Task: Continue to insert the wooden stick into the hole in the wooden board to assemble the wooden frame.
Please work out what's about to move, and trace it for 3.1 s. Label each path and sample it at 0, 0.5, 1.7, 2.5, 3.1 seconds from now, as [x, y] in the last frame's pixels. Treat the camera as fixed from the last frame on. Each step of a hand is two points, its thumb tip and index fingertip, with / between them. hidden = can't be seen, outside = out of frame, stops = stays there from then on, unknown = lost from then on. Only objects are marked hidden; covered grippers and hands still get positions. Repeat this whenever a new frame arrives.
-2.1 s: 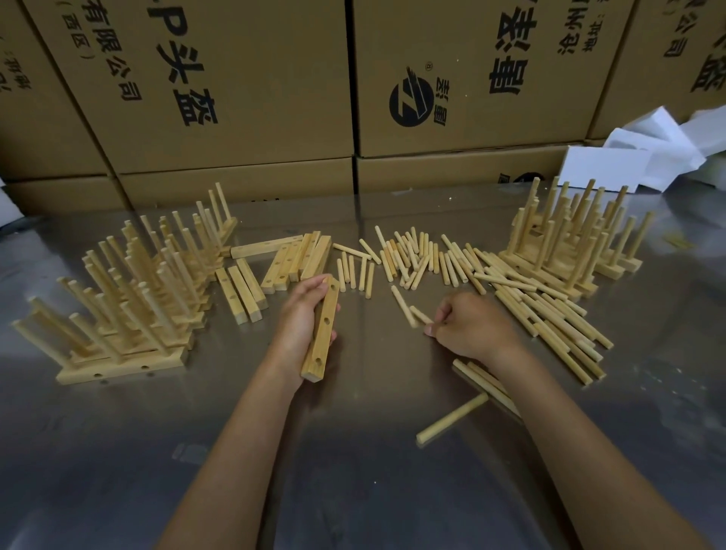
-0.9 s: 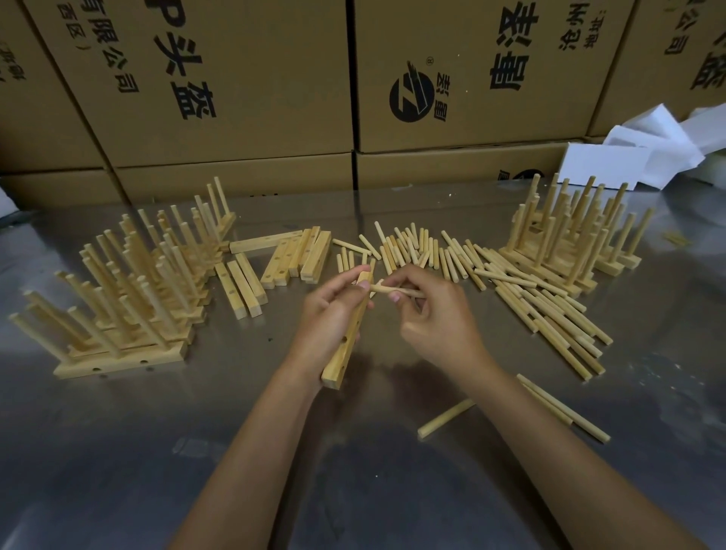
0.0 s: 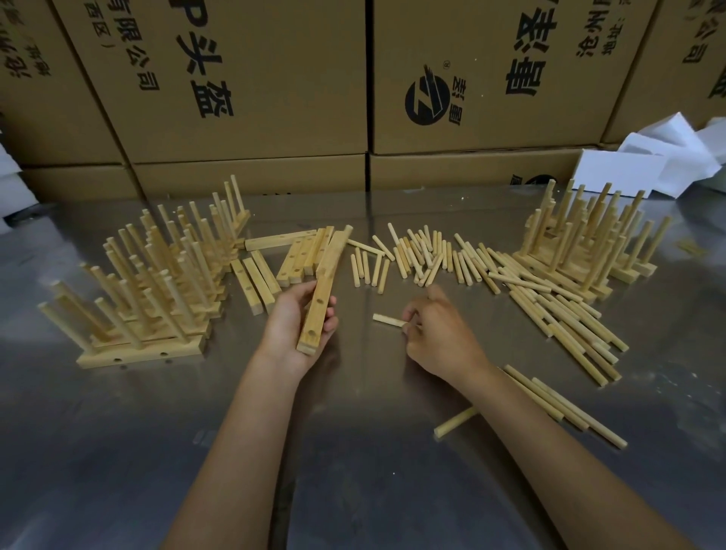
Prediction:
wooden board with holes: [316, 312] [336, 314] [311, 309] [322, 312] [332, 315]
short wooden stick: [337, 249] [378, 259] [314, 242] [338, 248] [358, 257]
short wooden stick: [394, 322] [367, 305] [320, 273] [345, 275] [363, 287]
short wooden stick: hidden hidden hidden [428, 280] [372, 321]
left hand: [316, 284]/[331, 282] [340, 275]/[350, 277] [299, 280]/[316, 278] [313, 282]/[330, 279] [327, 285]/[337, 278]
right hand: [407, 326]/[402, 322] [383, 310]/[368, 305] [415, 293]/[402, 264] [406, 294]/[410, 275] [344, 334]/[350, 328]

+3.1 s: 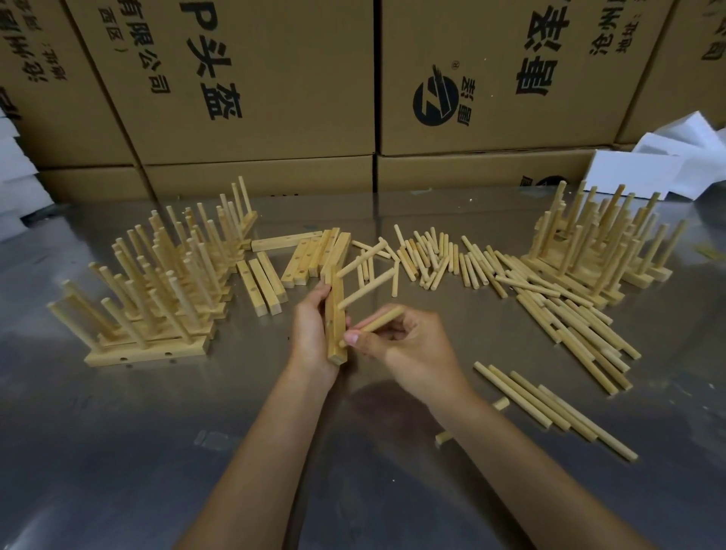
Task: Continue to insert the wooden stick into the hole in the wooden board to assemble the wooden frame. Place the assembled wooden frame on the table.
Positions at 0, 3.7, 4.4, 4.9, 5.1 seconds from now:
wooden board with holes: [335, 318] [136, 368] stops
wooden board with holes: [264, 285] [330, 296] [333, 316] [343, 327] [345, 329]
short wooden stick: [361, 260] [63, 341] stops
short wooden stick: [366, 289] [116, 336] stops
short wooden stick: [374, 324] [165, 333] stops
short wooden stick: [396, 280] [396, 280] [380, 278] [385, 290] [394, 289]
left hand: [331, 288]/[341, 280] [323, 276]/[328, 270] [321, 272]/[333, 275] [357, 277]/[372, 263] [364, 280]/[379, 266]
right hand: [345, 337]/[352, 332] [376, 310]/[372, 294] [395, 292]/[399, 298] [406, 295]/[388, 282] [407, 292]/[395, 281]

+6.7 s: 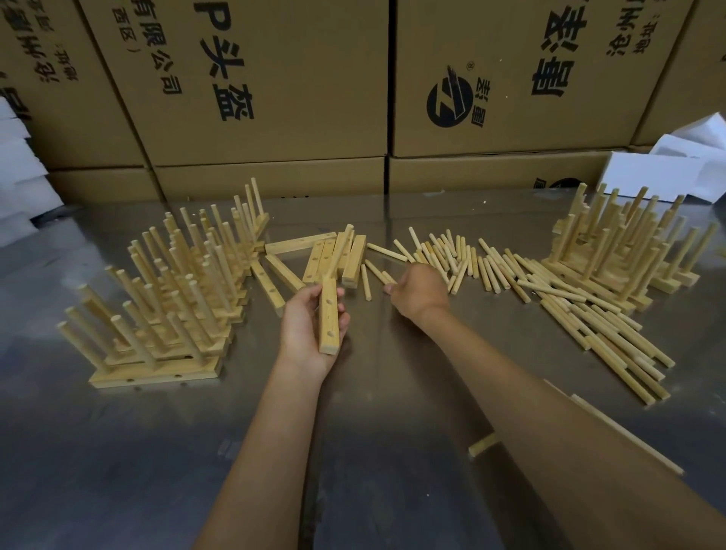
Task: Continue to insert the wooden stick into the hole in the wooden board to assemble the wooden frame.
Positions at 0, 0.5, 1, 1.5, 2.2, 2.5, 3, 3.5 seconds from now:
wooden board with holes: [329, 315] [348, 320] [369, 322] [332, 314] [329, 312] [338, 312] [324, 304] [356, 291]
short wooden stick: [339, 251] [379, 261] [413, 273] [343, 250] [345, 249] [362, 253] [322, 238] [338, 235]
short wooden stick: [389, 280] [409, 307] [401, 315] [354, 274] [356, 279] [371, 287] [337, 263] [376, 255]
short wooden stick: [375, 271] [375, 271] [375, 271] [375, 271] [374, 325] [379, 333] [356, 300] [419, 277]
left hand: [325, 288]/[340, 280] [348, 287]/[361, 285] [373, 290]/[386, 281] [324, 284]/[338, 278] [320, 284]/[333, 277] [330, 283]/[339, 277] [312, 279]/[340, 278] [335, 286]/[351, 268]
right hand: [387, 284]/[401, 295] [403, 307]/[394, 306] [401, 311]/[384, 304] [448, 284]/[437, 266] [400, 320]/[376, 321] [389, 321]/[367, 320] [356, 317]/[376, 298] [389, 310]/[398, 314]

